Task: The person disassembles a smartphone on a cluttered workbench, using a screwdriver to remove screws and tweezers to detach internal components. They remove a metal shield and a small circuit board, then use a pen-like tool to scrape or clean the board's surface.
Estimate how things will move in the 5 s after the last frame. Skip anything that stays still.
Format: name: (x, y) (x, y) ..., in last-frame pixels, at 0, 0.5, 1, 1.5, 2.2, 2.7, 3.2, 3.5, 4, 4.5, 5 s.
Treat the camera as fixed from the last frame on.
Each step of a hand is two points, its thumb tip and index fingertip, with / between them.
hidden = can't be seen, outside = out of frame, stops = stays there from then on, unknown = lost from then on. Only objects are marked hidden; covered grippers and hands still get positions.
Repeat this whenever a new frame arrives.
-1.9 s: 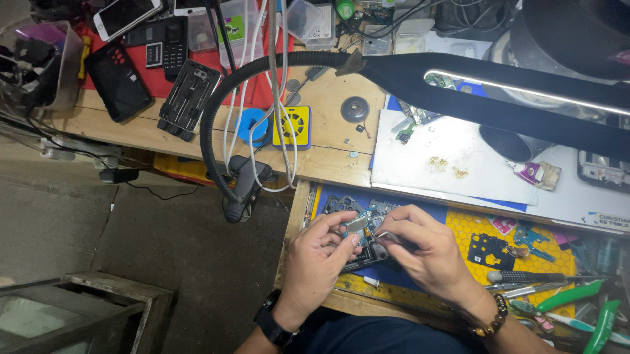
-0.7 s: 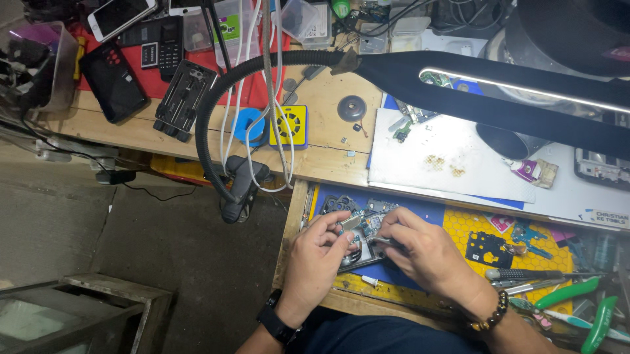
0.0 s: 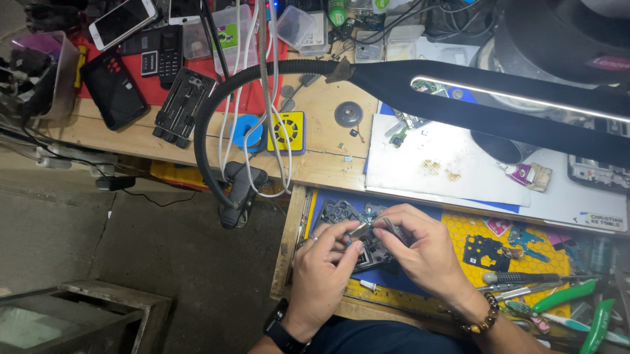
small blue phone circuit board: (362, 226) (364, 233) (359, 231) (349, 226) (365, 231) (361, 232) (333, 217) (332, 217) (333, 218) (362, 232) (366, 235)
metal tweezers: (394, 229) (399, 230) (394, 233) (392, 236) (398, 237) (388, 241) (389, 240) (379, 241) (382, 245) (407, 231) (407, 226)
opened smartphone chassis: (360, 254) (360, 254) (360, 254) (354, 253) (361, 255) (361, 255) (346, 251) (345, 252) (346, 253) (362, 259) (362, 259)
left hand: (360, 246)/(358, 224) (368, 251)/(366, 229) (356, 247)/(350, 224) (342, 240)/(339, 218) (359, 247)/(365, 226) (353, 244)/(356, 222) (324, 233)/(318, 212) (321, 233)/(317, 213) (323, 234)/(319, 214) (349, 250)/(352, 240) (363, 259)/(354, 235)
right hand: (379, 233)/(377, 225) (380, 234)/(382, 229) (381, 234)/(385, 227) (382, 241)/(380, 233) (385, 241)/(387, 232) (380, 245)/(382, 235) (388, 246)/(383, 235) (376, 249)/(369, 232) (378, 253)/(378, 240) (389, 236)/(379, 222) (387, 237)/(380, 224)

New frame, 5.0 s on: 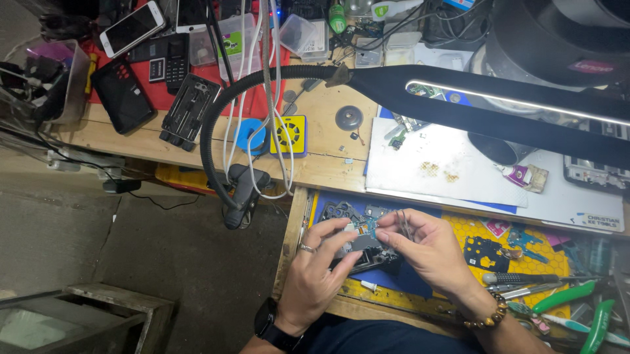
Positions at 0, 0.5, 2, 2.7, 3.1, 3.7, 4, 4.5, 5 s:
small blue phone circuit board: (364, 234) (359, 230) (364, 224) (364, 227) (363, 224) stops
left hand: (361, 257)/(352, 234) (357, 249)/(342, 220) (359, 248)/(346, 214) (352, 239)/(353, 214) (356, 242)/(352, 208) stops

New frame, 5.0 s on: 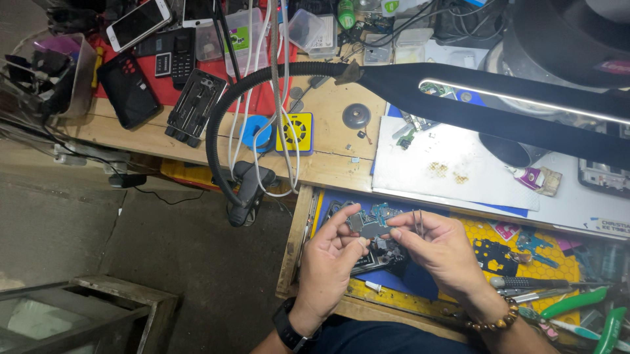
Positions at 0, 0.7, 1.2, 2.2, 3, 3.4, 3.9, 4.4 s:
small blue phone circuit board: (370, 222) (369, 224) (372, 224) (370, 225) (362, 232) (382, 229) (384, 228) (398, 208)
metal tweezers: (419, 224) (420, 223) (423, 224) (420, 224) (403, 292) (418, 303) stops
silver pen-like precision knife: (534, 296) (534, 296) (534, 296) (534, 296) (534, 296) (534, 296) (534, 296) (517, 307)
left hand: (363, 243)/(359, 207) (362, 244)/(359, 210) (366, 245)/(361, 209) (369, 245)/(360, 207) (363, 242)/(352, 227) (377, 242)/(360, 213) (379, 226)/(378, 208) (394, 210)/(393, 187)
right hand: (398, 233)/(390, 223) (399, 232)/(390, 222) (401, 232)/(392, 223) (398, 233)/(390, 225) (421, 304)/(410, 284) (460, 307)/(455, 296) (563, 314)/(565, 301) (551, 321)/(540, 298)

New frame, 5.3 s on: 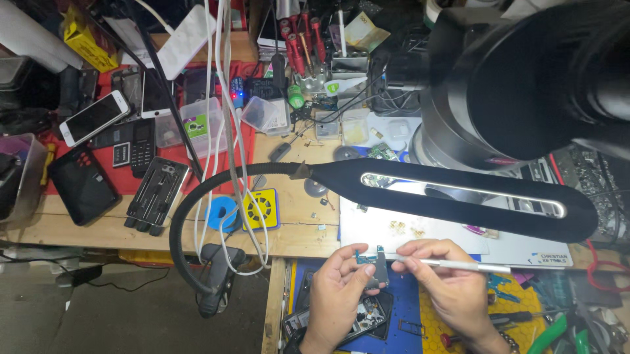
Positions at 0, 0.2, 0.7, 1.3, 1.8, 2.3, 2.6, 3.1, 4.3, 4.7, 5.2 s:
silver pen-like precision knife: (453, 265) (448, 268) (447, 269) (445, 275) stops
right hand: (414, 262)/(413, 254) (412, 263)/(406, 250) (409, 265)/(405, 258) (407, 269)/(403, 259) (407, 268)/(404, 262) (408, 268)/(404, 260) (406, 270)/(403, 263) (407, 271)/(403, 267) (407, 274)/(401, 267) (408, 280)/(404, 274) (408, 272)/(402, 262)

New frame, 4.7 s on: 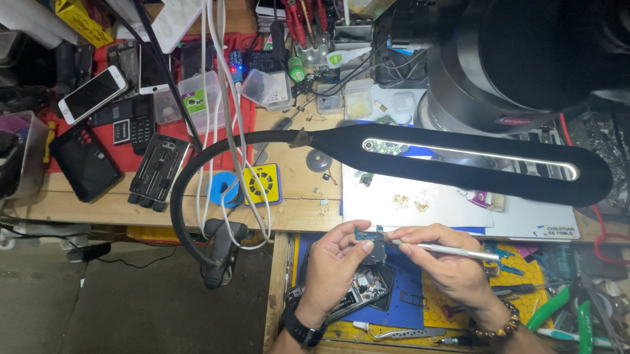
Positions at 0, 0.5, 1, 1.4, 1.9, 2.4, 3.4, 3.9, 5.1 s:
silver pen-like precision knife: (446, 250) (448, 246) (446, 249) (446, 250) (448, 249) (446, 248) (448, 251) (446, 285) hidden
right hand: (409, 250)/(405, 243) (409, 241)/(403, 232) (406, 243)/(403, 235) (406, 244)/(402, 237) (408, 244)/(403, 236) (406, 245)/(401, 238) (409, 249)/(405, 242) (454, 310)/(471, 304) (388, 244)/(389, 230)

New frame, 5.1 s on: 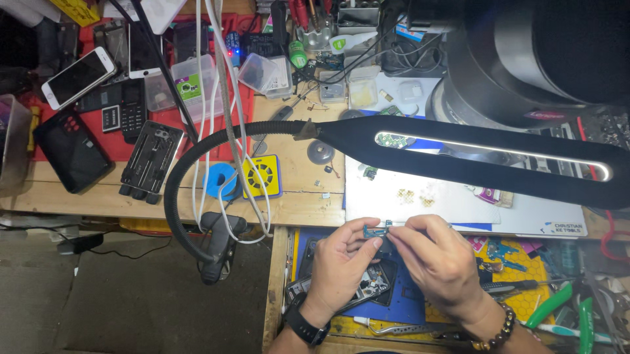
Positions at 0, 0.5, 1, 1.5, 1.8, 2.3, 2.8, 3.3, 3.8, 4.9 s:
tiny metal shield: (389, 224) (391, 227) (391, 234) (391, 235) (389, 231) (390, 237) (403, 238) (412, 247) (412, 253) (408, 249)
right hand: (394, 241)/(396, 227) (391, 244)/(397, 236) (392, 248)/(399, 243) (391, 251)/(398, 244) (389, 248)/(392, 235) (393, 250)/(396, 243) (412, 245)/(409, 233) (412, 255)/(420, 249) (413, 251)/(426, 251) (411, 254)/(413, 249)

